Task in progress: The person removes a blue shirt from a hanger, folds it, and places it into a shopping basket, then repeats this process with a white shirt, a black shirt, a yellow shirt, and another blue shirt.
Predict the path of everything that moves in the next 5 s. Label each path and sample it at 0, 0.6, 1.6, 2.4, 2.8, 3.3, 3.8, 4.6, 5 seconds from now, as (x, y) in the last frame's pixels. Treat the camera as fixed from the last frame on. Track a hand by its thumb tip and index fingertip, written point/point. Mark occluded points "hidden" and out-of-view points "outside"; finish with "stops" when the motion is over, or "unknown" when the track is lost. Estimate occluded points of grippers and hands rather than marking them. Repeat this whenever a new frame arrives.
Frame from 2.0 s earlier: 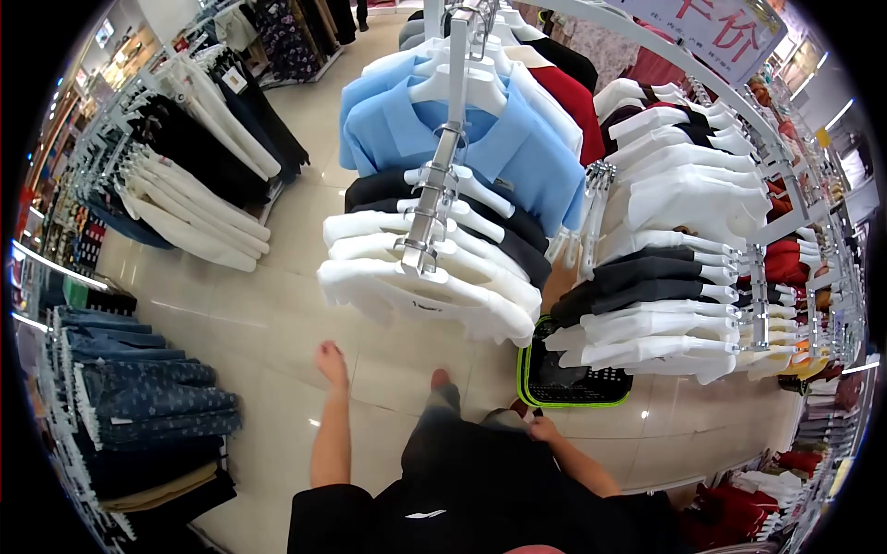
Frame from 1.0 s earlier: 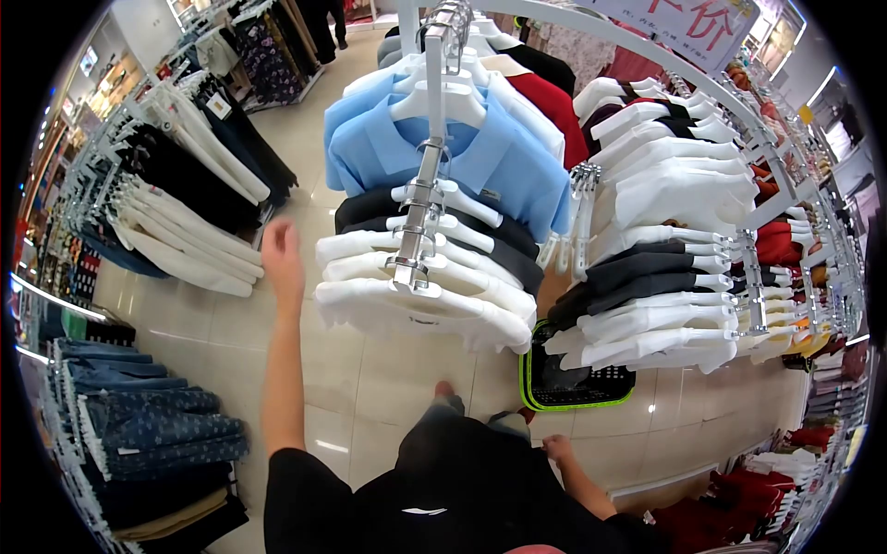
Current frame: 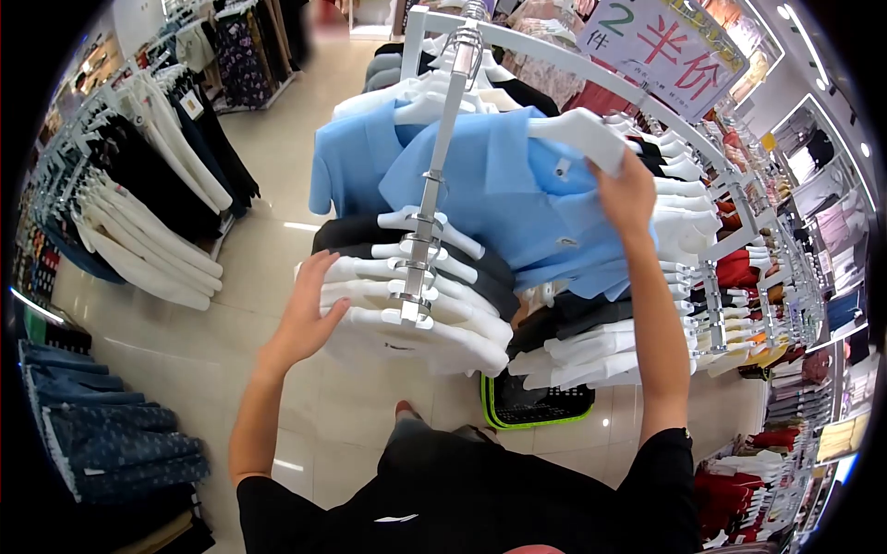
light blue polo shirt on a white hanger: (524, 205) (600, 276) (546, 452) (560, 429) (568, 427) (555, 426) (545, 415) (550, 407) (520, 431)
left hand: (344, 301)/(337, 255) (405, 387)/(380, 360) (665, 482)/(662, 477) (681, 471)/(677, 465) (680, 471)/(681, 461) (673, 481)/(674, 467) (670, 454)/(661, 439) (660, 449)/(657, 434) (708, 437)/(699, 439)
right hand: (592, 160)/(605, 146) (746, 304)/(767, 281) (691, 456)/(704, 449) (665, 479)/(658, 475) (659, 465)/(665, 445) (658, 444)/(692, 429) (662, 465)/(654, 441) (669, 464)/(662, 440) (666, 474)/(639, 468)

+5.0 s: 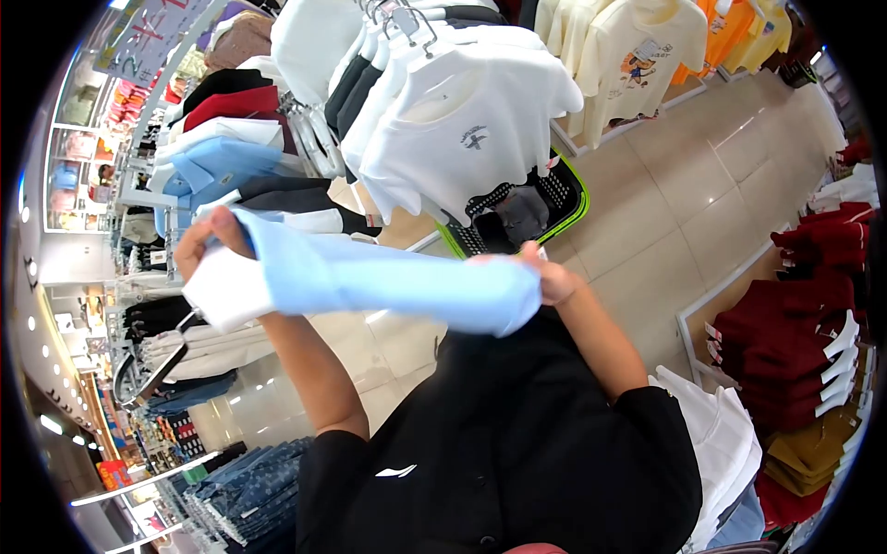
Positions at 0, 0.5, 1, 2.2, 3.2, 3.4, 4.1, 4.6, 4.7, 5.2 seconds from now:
light blue polo shirt on a white hanger: (388, 281) (262, 274) (294, 264) (281, 310) (296, 278) (287, 283) (308, 324) (307, 340) (297, 339) (270, 284)
left hand: (221, 208)/(210, 226) (114, 208)/(143, 155) (132, 185)/(165, 154) (141, 181)/(152, 196) (132, 250)/(116, 261) (135, 263)/(118, 273) (261, 287)/(249, 300) (279, 361)/(224, 354) (301, 362)/(262, 352) (317, 341)/(321, 325)
right hand: (518, 252)/(459, 263) (431, 299)/(417, 245) (425, 290)/(401, 242) (454, 267)/(443, 229) (416, 289)/(417, 293) (420, 296)/(421, 294) (358, 307)/(334, 241) (322, 301)/(306, 275) (310, 296)/(290, 267) (229, 251)/(236, 189)

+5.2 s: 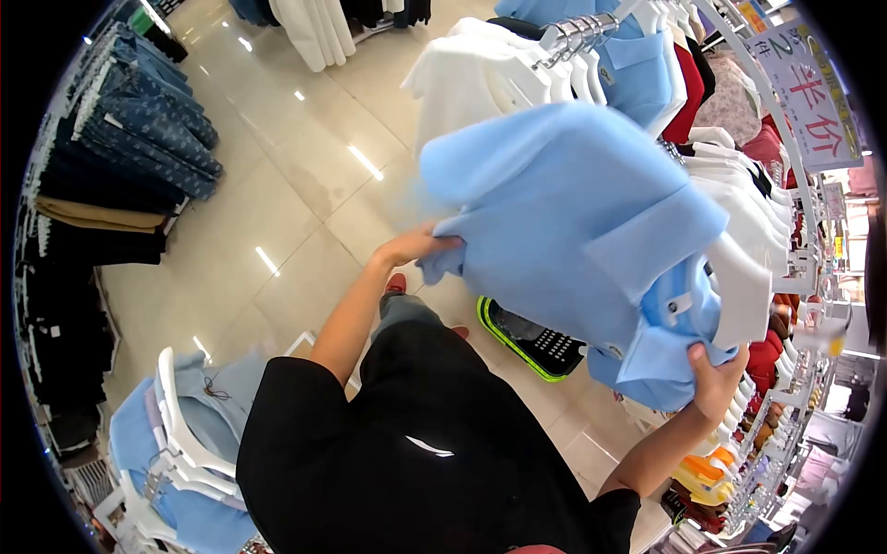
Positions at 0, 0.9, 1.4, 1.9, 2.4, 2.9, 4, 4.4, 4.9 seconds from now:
light blue polo shirt on a white hanger: (575, 242) (589, 252) (661, 280) (666, 234) (643, 196) (625, 111) (595, 74) (583, 59) (606, 78)
left hand: (460, 246)/(465, 232) (426, 231)/(431, 224) (555, 171)/(571, 158) (612, 133)/(612, 104) (599, 139)/(599, 108) (597, 137)/(599, 106) (594, 146)/(602, 120) (589, 173)/(611, 152) (560, 181)/(605, 177)
right hand: (692, 347)/(713, 315) (688, 331)/(710, 324) (749, 360)/(765, 362) (745, 280)/(761, 274) (719, 194)/(731, 184) (681, 79)/(692, 73) (640, 40)/(644, 28) (640, 44)/(657, 29) (637, 185)/(644, 185)

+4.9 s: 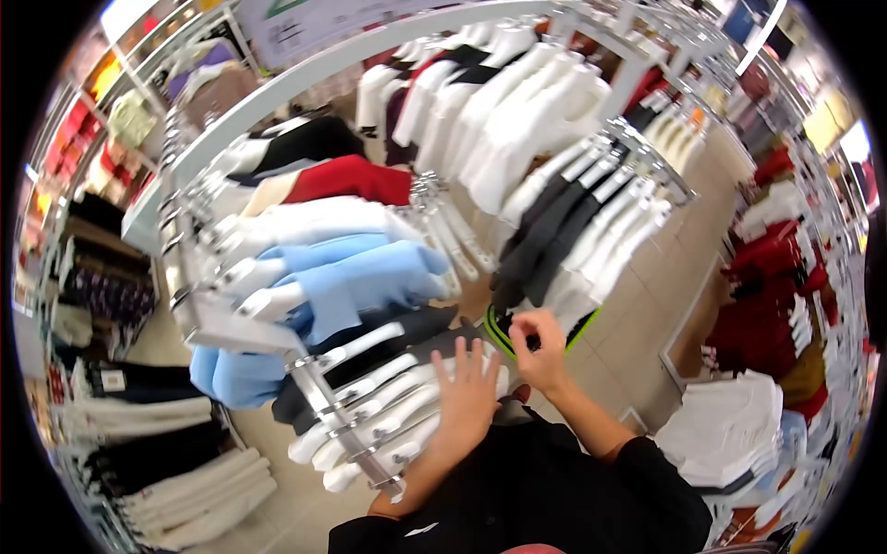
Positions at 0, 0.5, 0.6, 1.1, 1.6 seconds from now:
left hand: (499, 404)/(495, 355) (540, 375)/(533, 347) (586, 373)/(591, 356) (797, 470)/(822, 452) (831, 387)/(852, 388)
right hand: (514, 329)/(516, 324) (568, 409)/(569, 410) (575, 423)/(576, 425) (595, 448)/(592, 452) (605, 467)/(601, 473)

